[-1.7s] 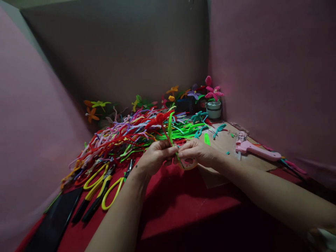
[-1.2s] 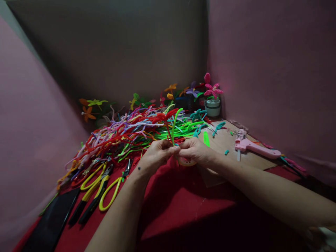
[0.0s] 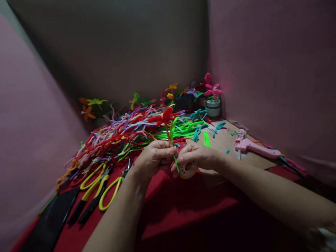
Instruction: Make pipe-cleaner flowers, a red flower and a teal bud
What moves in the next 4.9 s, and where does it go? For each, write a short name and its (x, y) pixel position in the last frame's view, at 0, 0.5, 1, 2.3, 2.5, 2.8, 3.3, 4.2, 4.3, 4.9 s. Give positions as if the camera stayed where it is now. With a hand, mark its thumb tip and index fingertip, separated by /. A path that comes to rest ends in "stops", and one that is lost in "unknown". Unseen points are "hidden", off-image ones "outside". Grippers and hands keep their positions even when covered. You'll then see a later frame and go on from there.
red pipe-cleaner flower with green leaf: (169, 128) (167, 127) (167, 128) (169, 120) (166, 126) (168, 127) (187, 128) (169, 125) (168, 125) (173, 127)
yellow tape roll with white core: (187, 167) (187, 162) (184, 165) (187, 159) (188, 160) (188, 163) (190, 159) (189, 159) (188, 159) (193, 156)
left hand: (178, 149)/(172, 157) (181, 146)/(176, 152) (178, 148)/(178, 136) (180, 144)/(175, 148) (177, 141)/(176, 145) (175, 142)/(177, 141) (180, 142)/(177, 145) (177, 141)/(176, 146) (176, 140)/(176, 144) (176, 141)/(180, 138)
right hand: (179, 162)/(175, 171) (177, 156)/(178, 164) (177, 157)/(173, 164) (176, 153)/(177, 161) (177, 150)/(176, 159) (178, 154)/(176, 158) (177, 152)/(178, 156) (177, 152)/(178, 157) (179, 151)/(178, 156) (179, 152)/(182, 157)

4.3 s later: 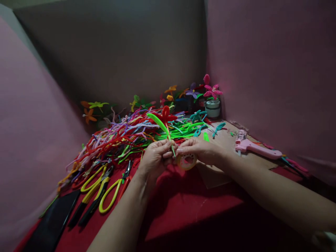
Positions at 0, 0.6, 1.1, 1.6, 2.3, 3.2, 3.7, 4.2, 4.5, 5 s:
red pipe-cleaner flower with green leaf: (166, 127) (172, 128) (170, 131) (180, 140) (179, 141) (178, 142) (177, 140) stops
scissors with yellow and red handles: (118, 189) (118, 189) (118, 189) (116, 192) (113, 197) (155, 202) (159, 194) (162, 191) (162, 191) (150, 198)
left hand: (174, 142)/(174, 145) (174, 142)/(179, 140) (176, 146)/(178, 150) (139, 169)/(138, 170) (117, 193)/(113, 194) (164, 215)/(171, 213) (173, 200)/(175, 200) (176, 195)/(176, 195) (179, 193)/(175, 192) (165, 202)/(165, 198)
right hand: (178, 153)/(177, 158) (178, 154)/(181, 159) (176, 162)/(177, 167) (178, 163)/(179, 166) (177, 161)/(177, 165) (179, 159)/(177, 161) stops

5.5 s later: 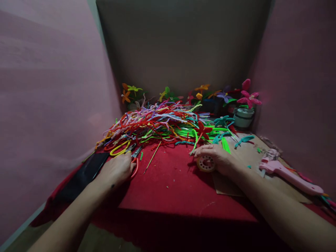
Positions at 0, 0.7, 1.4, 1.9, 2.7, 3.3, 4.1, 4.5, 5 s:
red pipe-cleaner flower with green leaf: (200, 138) (199, 134) (201, 130) (209, 130) (199, 134) (197, 134) stops
yellow tape roll with white core: (206, 162) (208, 160) (208, 157) (213, 156) (208, 153) (206, 147) (198, 148) (218, 164) (224, 166)
left hand: (136, 162)/(132, 162) (197, 150)/(192, 155) (188, 157)/(190, 159) (191, 156)/(194, 155) (196, 142)/(194, 142) (194, 147)/(192, 152) (195, 151)/(193, 152) (187, 147)/(185, 150) (191, 150)/(188, 153)
right hand: (196, 155)/(194, 157) (197, 153)/(196, 155) (199, 148)/(198, 149) (198, 145)/(197, 149) (198, 144)/(196, 151) (200, 151)/(198, 134) (196, 164)/(190, 154) (216, 163)/(210, 162) (219, 160)/(214, 162)

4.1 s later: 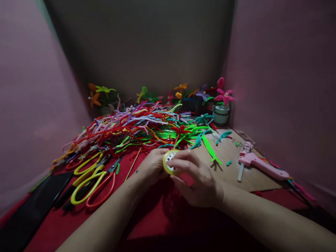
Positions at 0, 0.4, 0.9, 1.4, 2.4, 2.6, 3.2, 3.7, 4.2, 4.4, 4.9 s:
red pipe-cleaner flower with green leaf: (178, 137) (178, 138) (178, 135) (194, 117) (170, 133) (169, 133) (175, 131) (178, 129) (188, 129) (189, 129) (190, 131)
yellow tape roll with white core: (171, 162) (199, 168) (203, 168) (209, 164) stops
left hand: (177, 156)/(175, 157) (169, 152)/(168, 155) (174, 154)/(171, 159) (185, 149)/(183, 153) (175, 145)/(170, 140) (176, 148)/(173, 143) (172, 144)/(172, 144) (161, 147)/(170, 142) (181, 151)/(181, 146) (184, 159)/(183, 158) (182, 158)/(179, 162)
right hand: (177, 174)/(167, 165) (199, 166)/(194, 165) (202, 162)/(197, 165) (182, 139)/(183, 144) (171, 159)/(171, 161) (172, 161)/(169, 161) (174, 157)/(178, 160) (176, 154)/(180, 157) (179, 148)/(183, 150) (179, 150)/(184, 151) (185, 141)/(186, 142)

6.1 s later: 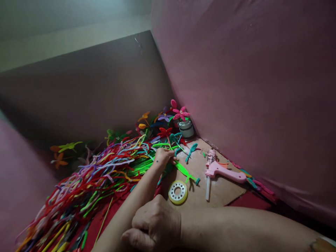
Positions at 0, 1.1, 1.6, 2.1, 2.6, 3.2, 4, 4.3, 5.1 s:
teal pipe-cleaner bud: (165, 170) (165, 170) (165, 170) (165, 170) (165, 170) (165, 170) (157, 162) (161, 163) (155, 180)
left hand: (178, 150)/(174, 153) (140, 185)/(139, 174) (144, 201)/(142, 211) (149, 191)/(155, 187) (160, 190)/(167, 186) (158, 189)/(161, 190) (147, 184)/(147, 179) (150, 186)/(151, 182) (151, 189)/(153, 195)
right hand: (121, 242)/(143, 239) (126, 241)/(143, 244) (124, 248)/(145, 250) (125, 246)/(145, 248) (125, 248)/(143, 250) (125, 249)/(141, 249) (143, 180)/(149, 185) (151, 170)/(158, 173) (149, 176)/(152, 178)

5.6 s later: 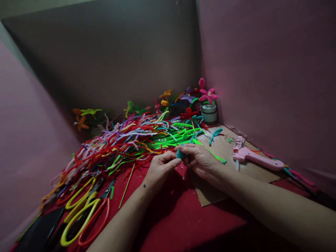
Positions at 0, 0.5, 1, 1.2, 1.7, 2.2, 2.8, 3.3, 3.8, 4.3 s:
teal pipe-cleaner bud: (180, 154) (170, 145) (175, 150) (175, 150) (176, 148) (183, 150) (181, 147) (185, 152) stops
left hand: (181, 160)/(184, 162) (175, 154)/(175, 156) (179, 158)/(180, 161) (180, 158)/(181, 161) (179, 157)/(179, 163) (179, 158)/(177, 160) (178, 157)/(176, 162) (183, 163)/(181, 169) (183, 163)/(180, 170) (182, 160)/(179, 168)
right hand: (179, 148)/(178, 150) (181, 140)/(180, 143) (176, 150)/(177, 153) (176, 151)/(179, 155) (226, 137)/(223, 133) (185, 157)/(186, 148) (175, 145)/(176, 147) (177, 146)/(182, 154) (184, 139)/(183, 145) (204, 125)/(202, 127)

